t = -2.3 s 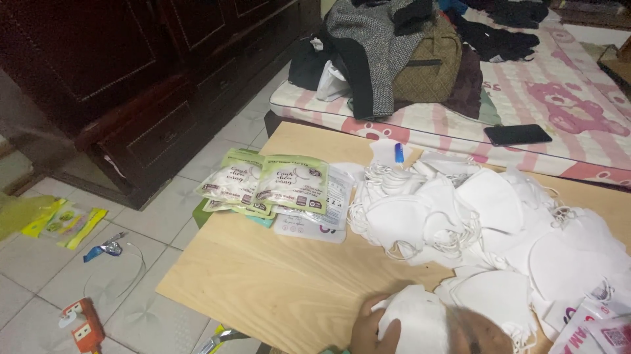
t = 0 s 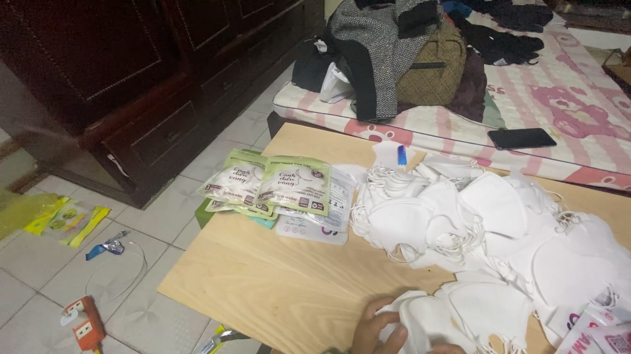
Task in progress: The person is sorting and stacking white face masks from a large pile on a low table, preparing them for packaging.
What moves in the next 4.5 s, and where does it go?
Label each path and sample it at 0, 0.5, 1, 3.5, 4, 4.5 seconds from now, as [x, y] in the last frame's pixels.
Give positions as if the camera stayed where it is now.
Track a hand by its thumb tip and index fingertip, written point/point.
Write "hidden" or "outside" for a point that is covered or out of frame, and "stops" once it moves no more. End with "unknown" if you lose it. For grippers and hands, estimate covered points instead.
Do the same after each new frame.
left hand: [403, 334]/[403, 320] [398, 328]/[400, 316] [399, 330]/[402, 318] [395, 328]/[402, 322] [394, 329]/[408, 317] [398, 330]/[400, 306]

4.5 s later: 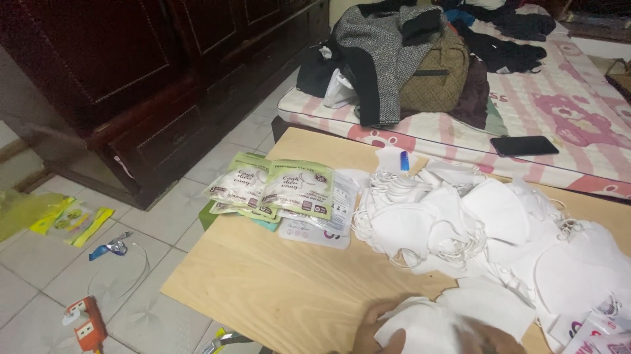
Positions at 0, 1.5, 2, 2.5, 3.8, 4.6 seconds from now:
left hand: [399, 336]/[401, 311] [400, 338]/[399, 322] [399, 341]/[394, 308] [398, 338]/[398, 326] [398, 341]/[397, 322] [398, 342]/[397, 315]
right hand: [465, 335]/[466, 324] [482, 333]/[487, 328] unknown

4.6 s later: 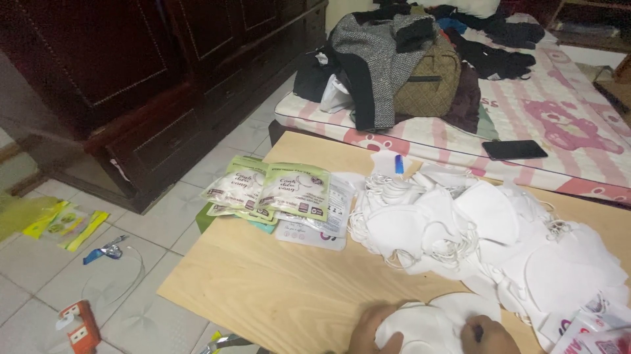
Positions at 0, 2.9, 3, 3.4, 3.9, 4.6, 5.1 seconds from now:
stack of white face masks: [418, 331] hidden hidden [400, 339] [397, 336] [399, 341] [391, 336]
white face mask: hidden hidden hidden hidden [497, 331] [486, 320] [403, 329]
right hand: [468, 331]/[471, 328] outside outside outside outside/[477, 345] [470, 346]/[473, 340] [412, 353]/[414, 344]

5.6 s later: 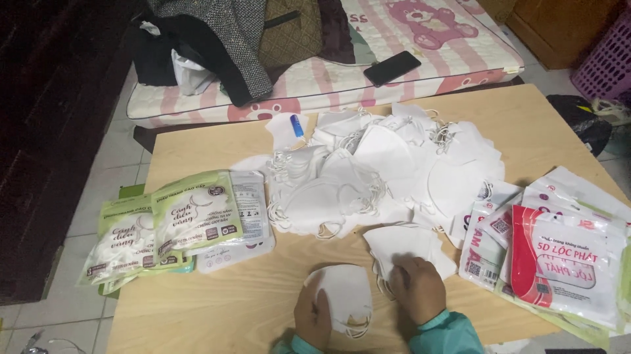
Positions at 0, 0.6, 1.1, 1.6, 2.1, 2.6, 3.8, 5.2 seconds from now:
white face mask: [406, 252] [406, 252] [344, 287] [344, 291] hidden hidden hidden hidden
white face mask: hidden hidden [409, 249] [411, 253] [342, 287] [342, 290] hidden hidden
white face mask: hidden hidden hidden hidden hidden hidden [408, 249] [371, 276]
left hand: [322, 296]/[317, 274] [329, 295]/[332, 282] [328, 293]/[324, 283] [327, 296]/[327, 278] [328, 298]/[329, 287] [323, 296]/[311, 268] [326, 299]/[327, 282] [328, 296]/[328, 282]
right hand: [396, 272]/[394, 260] [394, 276]/[393, 263] [359, 306]/[359, 289] [402, 277]/[402, 264] [345, 317]/[341, 306] [393, 276]/[396, 260] [392, 276]/[394, 260] [372, 300]/[370, 285]

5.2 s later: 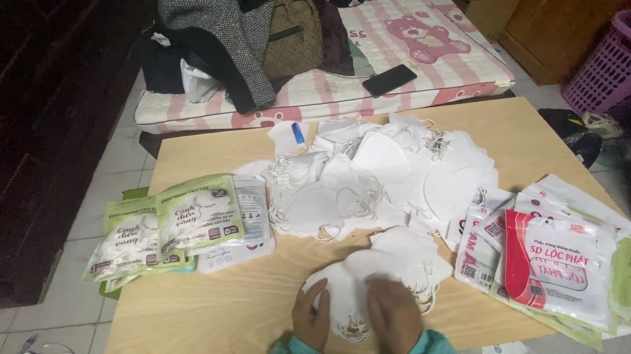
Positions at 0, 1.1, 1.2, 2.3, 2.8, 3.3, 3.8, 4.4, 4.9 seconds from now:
white face mask: [368, 275] [344, 289] hidden hidden hidden hidden hidden hidden hidden
white face mask: hidden [405, 255] [367, 271] hidden hidden hidden hidden hidden hidden
white face mask: hidden hidden hidden [363, 278] [345, 288] [345, 290] hidden hidden hidden
white face mask: hidden hidden hidden hidden [411, 253] [409, 252] [398, 255] [348, 291] [344, 292]
left hand: [326, 297]/[326, 283] [327, 296]/[329, 286] [326, 296]/[328, 285] [328, 297]/[330, 286] [324, 298]/[315, 273] [327, 298]/[328, 286] [327, 298]/[329, 287] [326, 298]/[325, 283] [327, 299]/[329, 288]
right hand: [369, 298]/[367, 284] [388, 280]/[391, 268] [366, 299]/[365, 288] [370, 300]/[370, 285] [368, 266]/[379, 247] [375, 271]/[382, 248] [382, 276]/[383, 263] [383, 279]/[390, 264] [403, 273]/[404, 265]

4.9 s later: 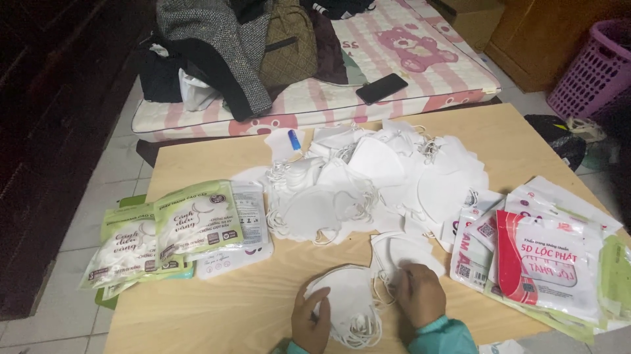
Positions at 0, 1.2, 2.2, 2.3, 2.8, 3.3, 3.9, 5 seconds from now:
white face mask: hidden [402, 253] [416, 249] [415, 249] [343, 294] [346, 296] hidden hidden
white face mask: hidden hidden hidden hidden [400, 256] [400, 255] [344, 290] hidden
white face mask: hidden hidden hidden hidden hidden hidden [401, 257] [346, 295]
left hand: [327, 304]/[328, 293] [323, 302]/[312, 279] [324, 302]/[326, 291] stops
right hand: [401, 277]/[401, 268] [400, 275]/[401, 264] [425, 268]/[424, 262] [428, 269]/[426, 261] [354, 318]/[352, 313] [399, 282]/[400, 265] [347, 319]/[346, 308] [368, 308]/[362, 296]

